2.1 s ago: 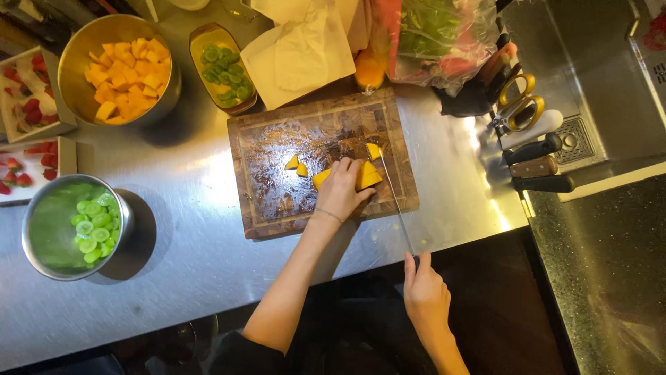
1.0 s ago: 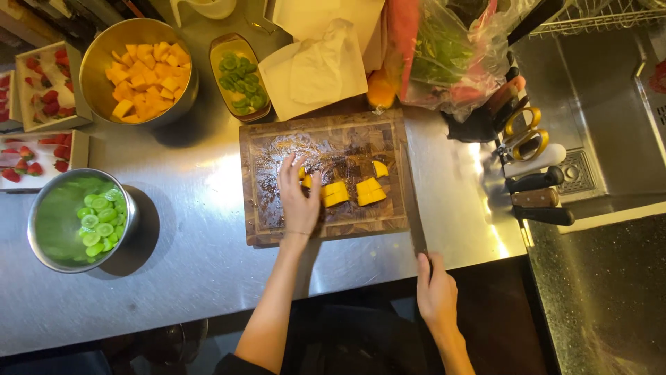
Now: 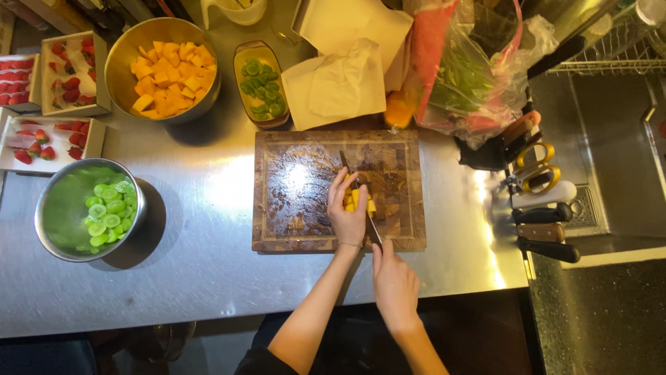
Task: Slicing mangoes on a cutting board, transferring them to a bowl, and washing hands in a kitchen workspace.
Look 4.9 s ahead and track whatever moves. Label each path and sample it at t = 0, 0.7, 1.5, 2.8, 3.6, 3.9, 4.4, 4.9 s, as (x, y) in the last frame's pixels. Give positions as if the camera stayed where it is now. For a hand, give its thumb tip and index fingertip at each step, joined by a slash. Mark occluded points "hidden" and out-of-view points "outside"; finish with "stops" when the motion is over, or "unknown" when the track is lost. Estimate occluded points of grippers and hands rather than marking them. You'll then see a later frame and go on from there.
long black-handled knife: (368, 220) (339, 215) (388, 215) (355, 233) (236, 125) (287, 128) (371, 216) (345, 232)
handful of diced mango: (357, 202) (358, 204) (358, 204) (347, 195) (238, 130) (187, 96) hidden hidden
few mango cubes: hidden hidden hidden hidden (306, 152) (306, 152) (310, 160) (329, 183)
left hand: (363, 188)/(355, 175) (315, 170)/(322, 170) (300, 172)/(305, 169) (357, 192)/(341, 171) (209, 121)/(219, 111) (176, 79)/(171, 68) (311, 152)/(314, 144) (338, 173)/(335, 164)
right hand: (374, 247)/(385, 254) (345, 241)/(363, 240) (394, 254)/(405, 253) (358, 248)/(369, 246) (253, 170)/(271, 167) (291, 166)/(302, 165) (375, 254)/(386, 254) (348, 248)/(359, 246)

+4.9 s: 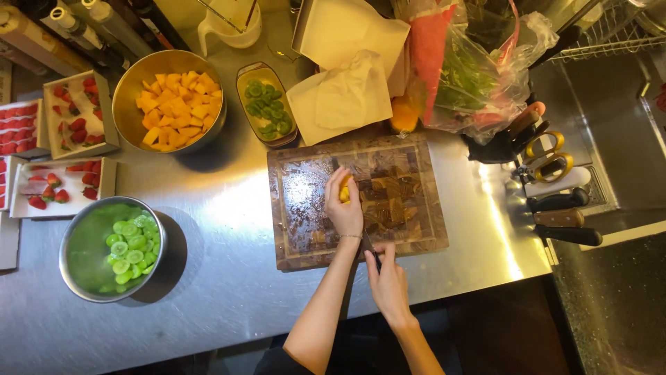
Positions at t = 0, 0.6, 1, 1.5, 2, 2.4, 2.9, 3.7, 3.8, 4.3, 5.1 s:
long black-handled knife: (364, 237) (230, 151) (277, 147) (296, 149) (315, 166) (352, 193) (415, 224) (401, 227) stops
few mango cubes: (344, 192) (201, 133) hidden hidden hidden hidden hidden hidden hidden hidden hidden
large peeled mango slab: hidden hidden hidden hidden (169, 90) (156, 87) (365, 188) (377, 192) stops
left hand: (351, 179)/(347, 171) (189, 118)/(189, 110) (179, 98)/(172, 93) (192, 96)/(189, 113) (176, 94)/(182, 103) (158, 106)/(147, 91) (352, 195)/(356, 177) (377, 208)/(379, 189) stops
right hand: (370, 253)/(380, 250) (260, 190)/(273, 179) (287, 181)/(300, 176) (303, 186)/(317, 184) (322, 203)/(334, 200) (358, 233)/(367, 228) (414, 262)/(425, 259) (413, 266)/(427, 277) (415, 266)/(427, 275) stops

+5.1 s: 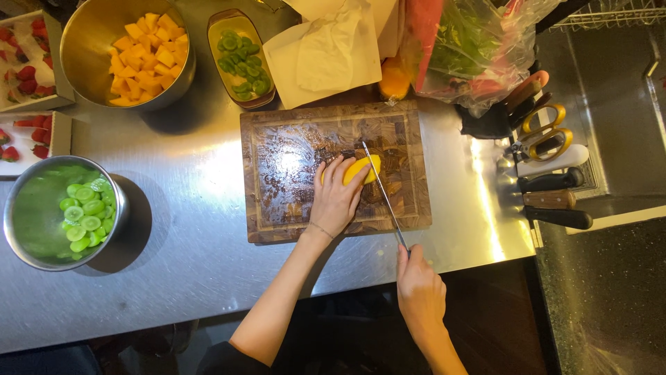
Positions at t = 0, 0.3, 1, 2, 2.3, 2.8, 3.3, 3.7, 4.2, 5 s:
long black-handled knife: (389, 207) (386, 207) (384, 205) (407, 205) (409, 211) (404, 207) (405, 212) (364, 197) (351, 200) (350, 196)
large peeled mango slab: (360, 171) (360, 171) (361, 170) (320, 155) (320, 155) (320, 155) (320, 155) (332, 170) stops
left hand: (360, 189)/(367, 166) (361, 188)/(365, 167) (360, 187)/(364, 166) (387, 172)/(382, 160) (381, 172)/(385, 160) (381, 173)/(384, 160) (373, 167)/(372, 152) (340, 184)/(333, 155) (333, 184)/(329, 162) (332, 187)/(327, 165)
right hand: (399, 249)/(413, 259) (397, 251)/(409, 260) (394, 250)/(407, 262) (415, 250)/(427, 263) (418, 253)/(431, 268) (412, 255)/(425, 268) (411, 257)/(421, 265) (376, 238)/(389, 246) (361, 242)/(375, 250) (359, 234)/(373, 240)

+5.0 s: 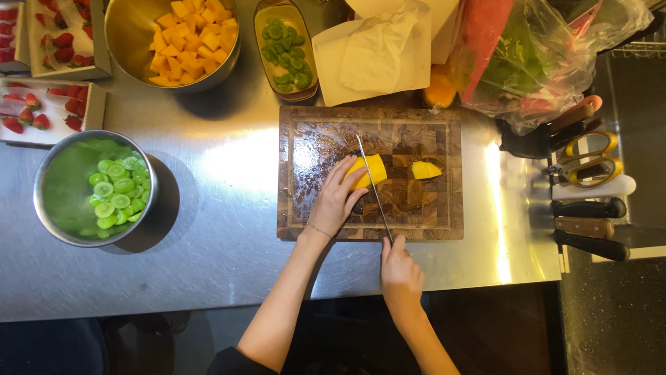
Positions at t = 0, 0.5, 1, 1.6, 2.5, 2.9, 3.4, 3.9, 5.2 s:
long black-handled knife: (379, 201) (371, 205) (370, 204) (413, 232) (404, 216) (404, 217) (399, 211) (393, 215) (376, 212)
large peeled mango slab: (364, 172) (364, 169) (366, 169) (374, 174) (384, 180) stops
rounded mango end piece: hidden hidden hidden (360, 163) (336, 156) (336, 156) (336, 156) (336, 156) (350, 184)
left hand: (366, 191)/(363, 168) (353, 188)/(351, 169) (353, 189)/(353, 168) (344, 184)/(374, 143) (385, 202)/(377, 163) (380, 197)/(380, 169) (383, 201)/(373, 165) (375, 198)/(372, 166) (357, 205)/(343, 185)
right hand: (384, 241)/(398, 248) (379, 250)/(392, 258) (378, 244)/(391, 255) (419, 281)/(427, 286) (413, 259)/(426, 269) (414, 261)/(427, 272) (407, 256)/(420, 263) (401, 259)/(413, 271) (383, 257)/(393, 263)

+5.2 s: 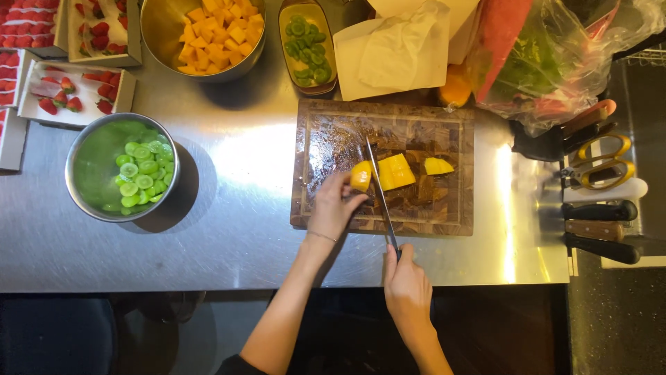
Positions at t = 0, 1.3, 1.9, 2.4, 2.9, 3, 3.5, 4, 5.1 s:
long black-handled knife: (384, 205) (369, 207) (368, 207) (384, 217) (381, 215) (379, 214) (373, 213) (370, 214) (413, 204)
left hand: (366, 197)/(353, 177) (360, 182)/(361, 165) (359, 183)/(361, 167) (365, 184)/(360, 166) (345, 186)/(349, 165) (349, 187)/(343, 166) (352, 188)/(349, 172) (352, 187)/(352, 173) (405, 177)/(387, 153)
right hand: (390, 250)/(399, 256) (364, 254)/(375, 262) (363, 253)/(374, 265) (382, 264)/(391, 269) (390, 265)/(401, 267) (387, 262)/(399, 267) (380, 261)/(392, 267) (378, 256)/(388, 266) (420, 235)/(419, 243)

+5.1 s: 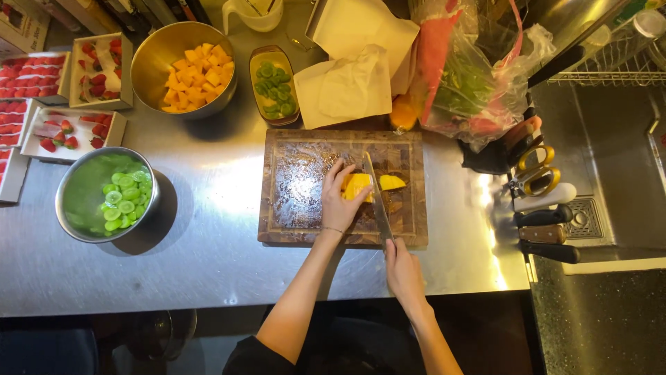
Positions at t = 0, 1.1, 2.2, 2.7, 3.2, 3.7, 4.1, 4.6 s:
long black-handled knife: (381, 213) (348, 161) (388, 215) (361, 210) (214, 109) (287, 120) (311, 137) (323, 155)
large peeled mango slab: (359, 187) (250, 131) hidden hidden hidden hidden hidden hidden
small mango wedge: (392, 182) (392, 182) (381, 176) (346, 177) (185, 89) hidden hidden hidden
left hand: (369, 187)/(352, 166) (228, 114)/(235, 110) (384, 190)/(375, 170) (354, 169)/(349, 162) (166, 84)/(169, 76) (224, 110)/(227, 77) (232, 111)/(229, 73) (238, 110)/(220, 90)
right hand: (388, 241)/(390, 249) (348, 203)/(356, 203) (397, 243)/(404, 244) (367, 240)/(378, 239) (232, 128)/(229, 117) (291, 148)/(306, 146) (311, 169)/(329, 171) (323, 187)/(340, 186)

